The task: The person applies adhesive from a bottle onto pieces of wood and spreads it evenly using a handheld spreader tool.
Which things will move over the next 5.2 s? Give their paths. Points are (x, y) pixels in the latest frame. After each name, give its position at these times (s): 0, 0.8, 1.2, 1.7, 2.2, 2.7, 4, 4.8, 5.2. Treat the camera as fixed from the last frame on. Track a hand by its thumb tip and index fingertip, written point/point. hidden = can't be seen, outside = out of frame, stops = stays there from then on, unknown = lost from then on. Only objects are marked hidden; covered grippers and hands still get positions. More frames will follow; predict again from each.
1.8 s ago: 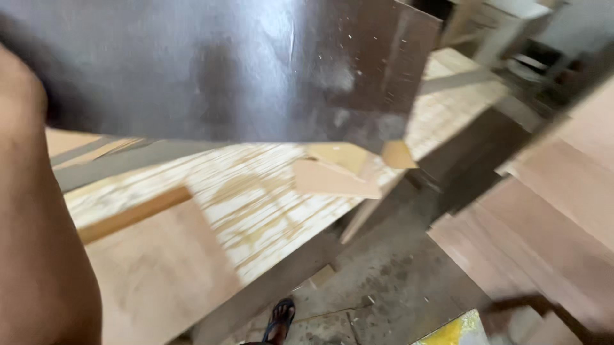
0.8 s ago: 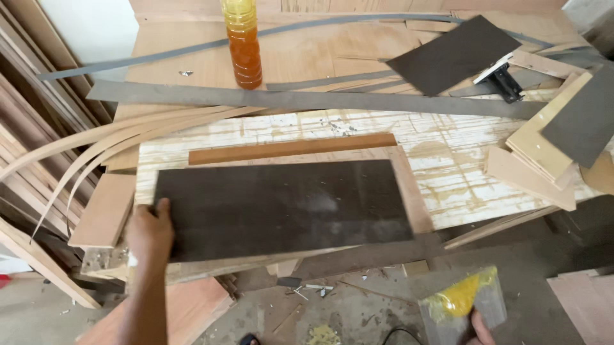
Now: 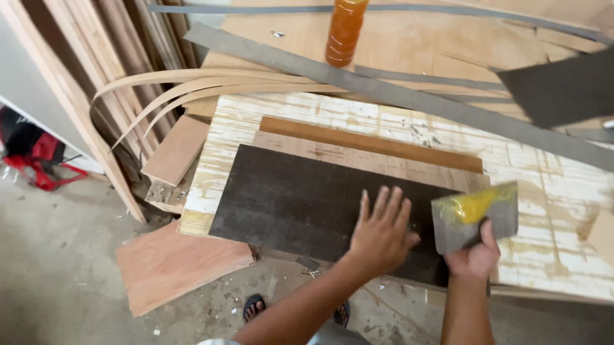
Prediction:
flat grey glue spreader: (475, 217) (471, 219) (470, 220) (496, 238) (585, 262) (482, 189) (466, 222) (467, 221) (471, 219)
left hand: (408, 240)/(396, 206) (374, 236)/(363, 201) (415, 278)/(409, 236) (354, 199)/(316, 168) (422, 240)/(408, 204) outside (374, 227)/(367, 196) (237, 171)/(203, 165) (440, 317)/(441, 267)
right hand: (489, 220)/(475, 208) (485, 228)/(476, 210) (486, 228)/(472, 213) (517, 244)/(500, 228) (610, 264)/(585, 245) (499, 189)/(483, 184) (485, 229)/(471, 213) (488, 226)/(475, 210) (491, 227)/(472, 212)

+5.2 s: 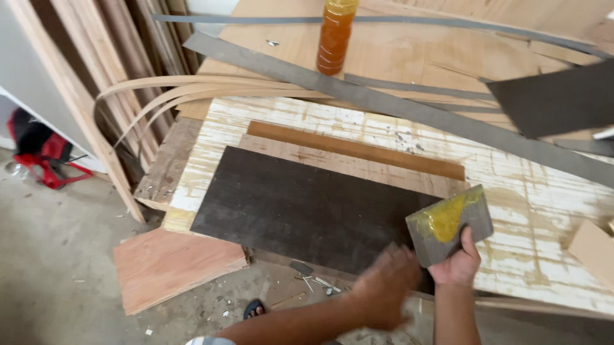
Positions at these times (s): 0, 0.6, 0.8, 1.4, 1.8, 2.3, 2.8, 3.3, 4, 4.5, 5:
left hand: (410, 320)/(414, 271) (357, 250)/(351, 211) (374, 286)/(377, 244) (285, 175)/(264, 157) (299, 186)/(274, 158) (307, 172)/(307, 170) (311, 168)/(309, 169) (312, 178)/(313, 178) (312, 175)/(309, 174) (311, 195)/(300, 168) (363, 257)/(355, 217)

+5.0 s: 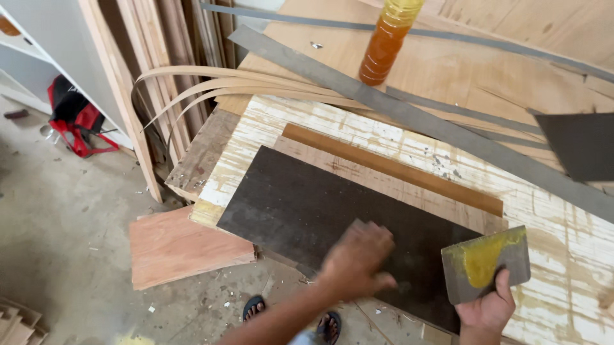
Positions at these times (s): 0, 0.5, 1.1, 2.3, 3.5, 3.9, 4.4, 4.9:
flat grey glue spreader: (485, 264) (485, 256) (485, 257) (425, 266) (600, 333) (488, 250) (521, 191) (505, 188)
left hand: (391, 280)/(385, 235) (354, 269)/(333, 219) (323, 266)/(293, 217) (372, 259)/(377, 272) (341, 194)/(338, 176) (339, 195)/(336, 176) (472, 266)/(460, 222) (471, 297)/(469, 245)
right hand: (506, 274)/(494, 256) (507, 267)/(495, 248) (505, 267)/(496, 248) (452, 291)/(426, 267) outside (474, 280)/(463, 297) (508, 216)/(506, 226) (499, 220)/(499, 212)

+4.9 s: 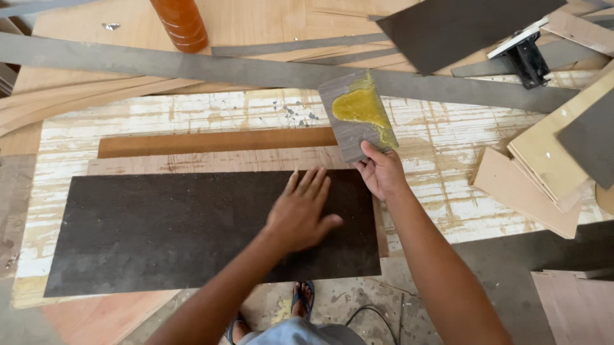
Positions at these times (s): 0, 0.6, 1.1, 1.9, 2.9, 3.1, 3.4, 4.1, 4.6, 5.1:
long dark brown laminate sheet: (219, 228) (219, 228) (219, 228) (219, 228) (219, 228) (219, 228) (219, 228) (219, 228) (203, 222) (211, 228)
flat grey glue spreader: (358, 115) (356, 117) (341, 198) (319, 195) (336, 264) (334, 260) (329, 251) (329, 253) (334, 257) (326, 259)
left hand: (354, 239)/(339, 188) (387, 276)/(382, 227) (297, 229)/(281, 204) (299, 259)/(285, 269) (279, 281)/(279, 277) (279, 279)/(279, 274) (281, 279)/(278, 280) (283, 281)/(274, 286) (276, 269)/(270, 257) (258, 218)/(261, 199)
right hand: (363, 150)/(363, 140) (361, 141)/(358, 146) (375, 215)/(360, 197) (335, 287)/(327, 277) (369, 283)/(370, 280) (347, 288)/(350, 290) (334, 280)/(329, 284) (326, 279)/(326, 288) (329, 286)/(329, 296) (325, 295)/(327, 307)

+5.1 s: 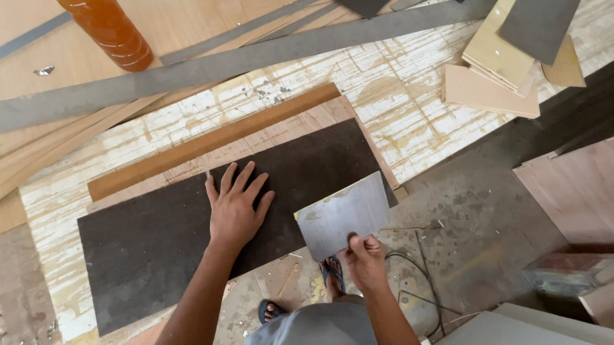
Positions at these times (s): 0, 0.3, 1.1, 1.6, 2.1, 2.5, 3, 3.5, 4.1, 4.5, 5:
flat grey glue spreader: (342, 216) (338, 216) (365, 169) (323, 162) (303, 172) (362, 228) (461, 141) (347, 138) (336, 134) (343, 126) (343, 130)
left hand: (271, 199)/(266, 181) (285, 211)/(265, 182) (272, 201)/(258, 181) (302, 184)/(301, 182) (284, 188)/(278, 176) (251, 202)/(229, 176) (294, 235)/(255, 196) (301, 253)/(292, 219) stops
right hand: (354, 246)/(360, 255) (346, 242)/(356, 254) (388, 187)/(395, 205) (348, 150)/(364, 155) (305, 184)/(318, 183) (387, 247)/(355, 230) (461, 161)/(456, 133) (361, 159)/(328, 142) (346, 151)/(318, 139) (357, 143)/(327, 130) (365, 140)/(332, 132)

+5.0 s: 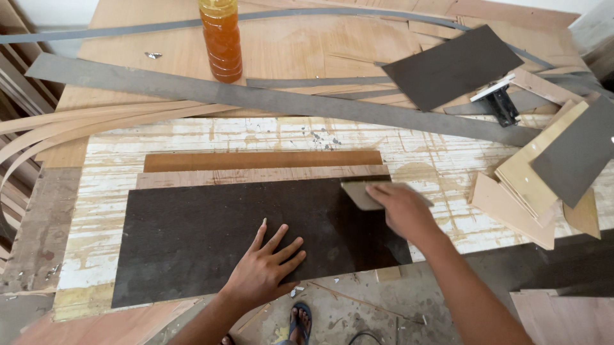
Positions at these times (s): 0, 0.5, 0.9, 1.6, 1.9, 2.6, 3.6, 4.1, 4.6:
flat grey glue spreader: (376, 195) (397, 312) (355, 204) (355, 218) (353, 308) (312, 204) (283, 204) (278, 215) (249, 246)
left hand: (299, 289)/(306, 258) (298, 292)/(306, 258) (302, 291)/(300, 249) (295, 266)/(295, 252) (294, 267)/(295, 254) (228, 297)/(232, 265) (225, 288)/(222, 265) (220, 281)/(223, 267) (146, 246)/(138, 236)
right hand: (393, 211)/(366, 192) (420, 314)/(392, 304) (360, 225)/(341, 203) (371, 237)/(342, 221) (385, 312)/(351, 302) (325, 223)/(301, 197) (289, 223)/(269, 199) (302, 234)/(275, 216) (277, 273)/(249, 245)

